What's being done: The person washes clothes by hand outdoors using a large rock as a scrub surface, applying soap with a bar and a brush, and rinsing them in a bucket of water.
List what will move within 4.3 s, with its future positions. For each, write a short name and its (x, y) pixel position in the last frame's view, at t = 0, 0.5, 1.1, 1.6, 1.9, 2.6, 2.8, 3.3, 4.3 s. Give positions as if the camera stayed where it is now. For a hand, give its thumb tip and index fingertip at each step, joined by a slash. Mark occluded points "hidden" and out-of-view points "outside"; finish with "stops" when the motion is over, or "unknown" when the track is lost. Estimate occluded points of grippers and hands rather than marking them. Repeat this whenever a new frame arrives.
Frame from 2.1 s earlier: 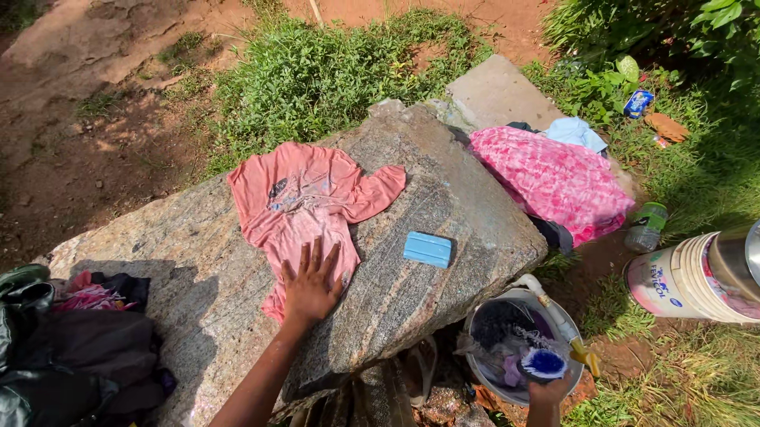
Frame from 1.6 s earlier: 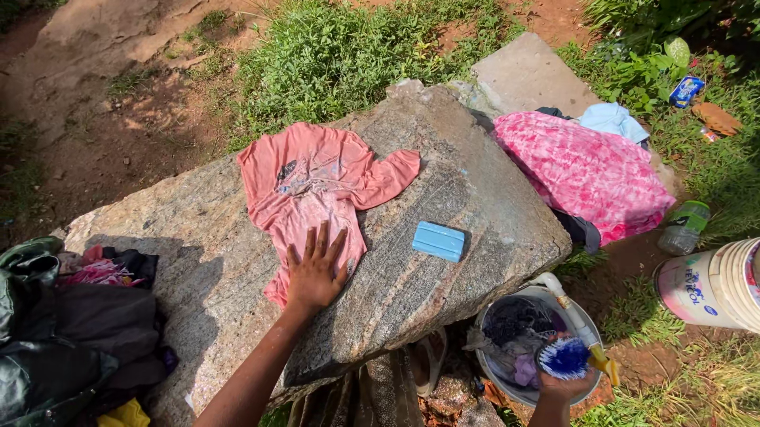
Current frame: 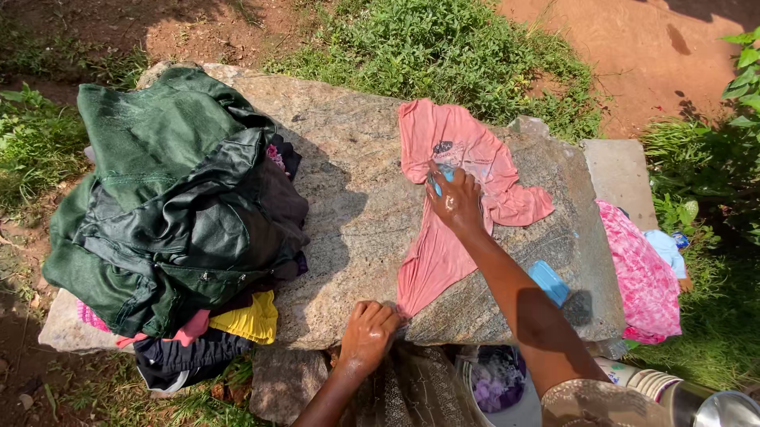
salmon pink T-shirt: (461, 190) (444, 178) (440, 195) (440, 196) (451, 194) stops
blue scrub brush: (446, 186) (436, 201) (454, 222) (476, 189) (515, 244) (493, 220) (480, 240) (481, 242) (501, 240)
left hand: (391, 322)/(396, 316) (397, 328)/(411, 316) (401, 332)/(402, 325) (397, 334)/(400, 321) (430, 306)/(429, 291) (431, 308)/(425, 300) stops
right hand: (419, 210)/(416, 182) (429, 211)/(427, 185) (446, 219)/(442, 191) (466, 192)/(476, 170) (507, 215)/(504, 223) (475, 206)/(469, 194) (459, 240)/(453, 210) (464, 246)/(456, 217) (487, 250)/(490, 215)

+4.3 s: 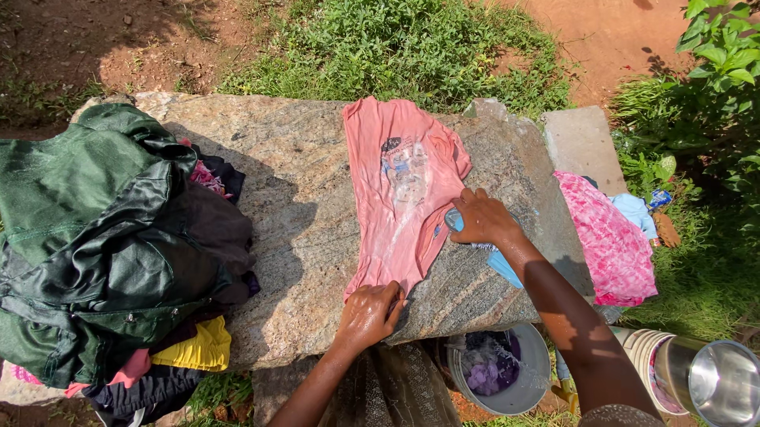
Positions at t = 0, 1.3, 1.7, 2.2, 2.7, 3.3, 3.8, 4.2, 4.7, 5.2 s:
salmon pink T-shirt: (400, 191) (408, 204) (404, 197) (402, 188) (407, 210) (405, 208) (413, 208) (400, 217) (421, 221) (438, 227)
blue scrub brush: (468, 227) (465, 197) (460, 184) (430, 206) (428, 286) (475, 175) (505, 174) (560, 224) stops
left hand: (404, 301)/(393, 297) (397, 331)/(401, 322) (400, 321)/(398, 313) (396, 322)/(407, 307) (407, 332)/(398, 317) (406, 329)/(400, 321) (417, 323)/(402, 316) (472, 274)/(460, 264) (437, 275)/(426, 267) (454, 285)/(414, 250)
right hand: (455, 239)/(455, 203) (431, 204)/(433, 177) (431, 199)/(434, 171) (418, 212)/(420, 181) (415, 255)/(412, 223) (451, 193)/(455, 167) (476, 181)/(489, 155) (483, 209)/(489, 199) (527, 195)/(532, 197) (544, 184)/(547, 165)

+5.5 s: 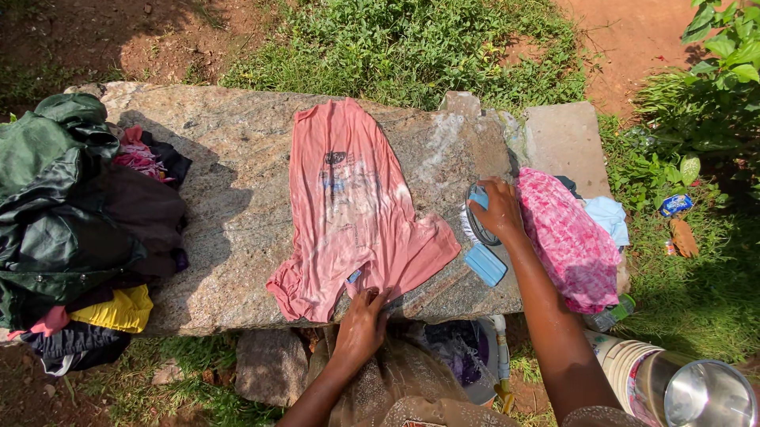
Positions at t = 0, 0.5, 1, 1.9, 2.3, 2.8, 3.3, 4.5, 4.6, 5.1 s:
blue scrub brush: (480, 216) (392, 284) (427, 200) (489, 224) (411, 234) (345, 273) (324, 174) (343, 177) (344, 137) (361, 138)
left hand: (384, 312)/(387, 284) (372, 314)/(374, 302) (371, 314)/(373, 305) (435, 276)/(431, 263) (342, 318)/(338, 283) (331, 318)/(325, 315) (306, 316)/(305, 306) (323, 303)/(323, 284) (321, 301)/(325, 283) (308, 298)/(305, 278)
right hand: (469, 204)/(479, 182) (405, 247)/(399, 217) (412, 215)/(407, 189) (479, 223)/(481, 201) (407, 243)/(403, 220) (332, 247)/(311, 231) (324, 206)/(305, 186) (346, 203)/(324, 182) (344, 173)/(327, 149) (358, 150)/(359, 117)

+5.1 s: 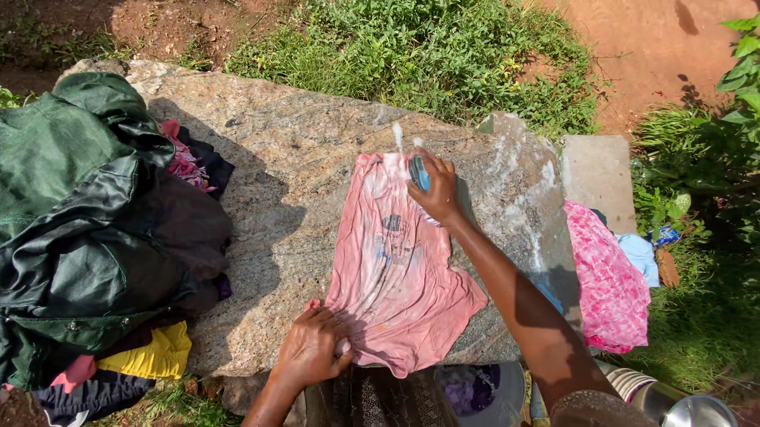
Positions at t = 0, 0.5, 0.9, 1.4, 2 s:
blue scrub brush: (425, 178) (455, 220) (518, 224) (437, 258) (437, 188)
left hand: (359, 359)/(353, 332) (458, 321)/(456, 305) (475, 369)/(465, 361) (455, 387)/(434, 368) (456, 311)/(453, 284)
right hand: (412, 187)/(420, 152) (441, 218)/(435, 185) (493, 225)/(506, 189) (423, 249)/(420, 222) (421, 208)/(417, 183)

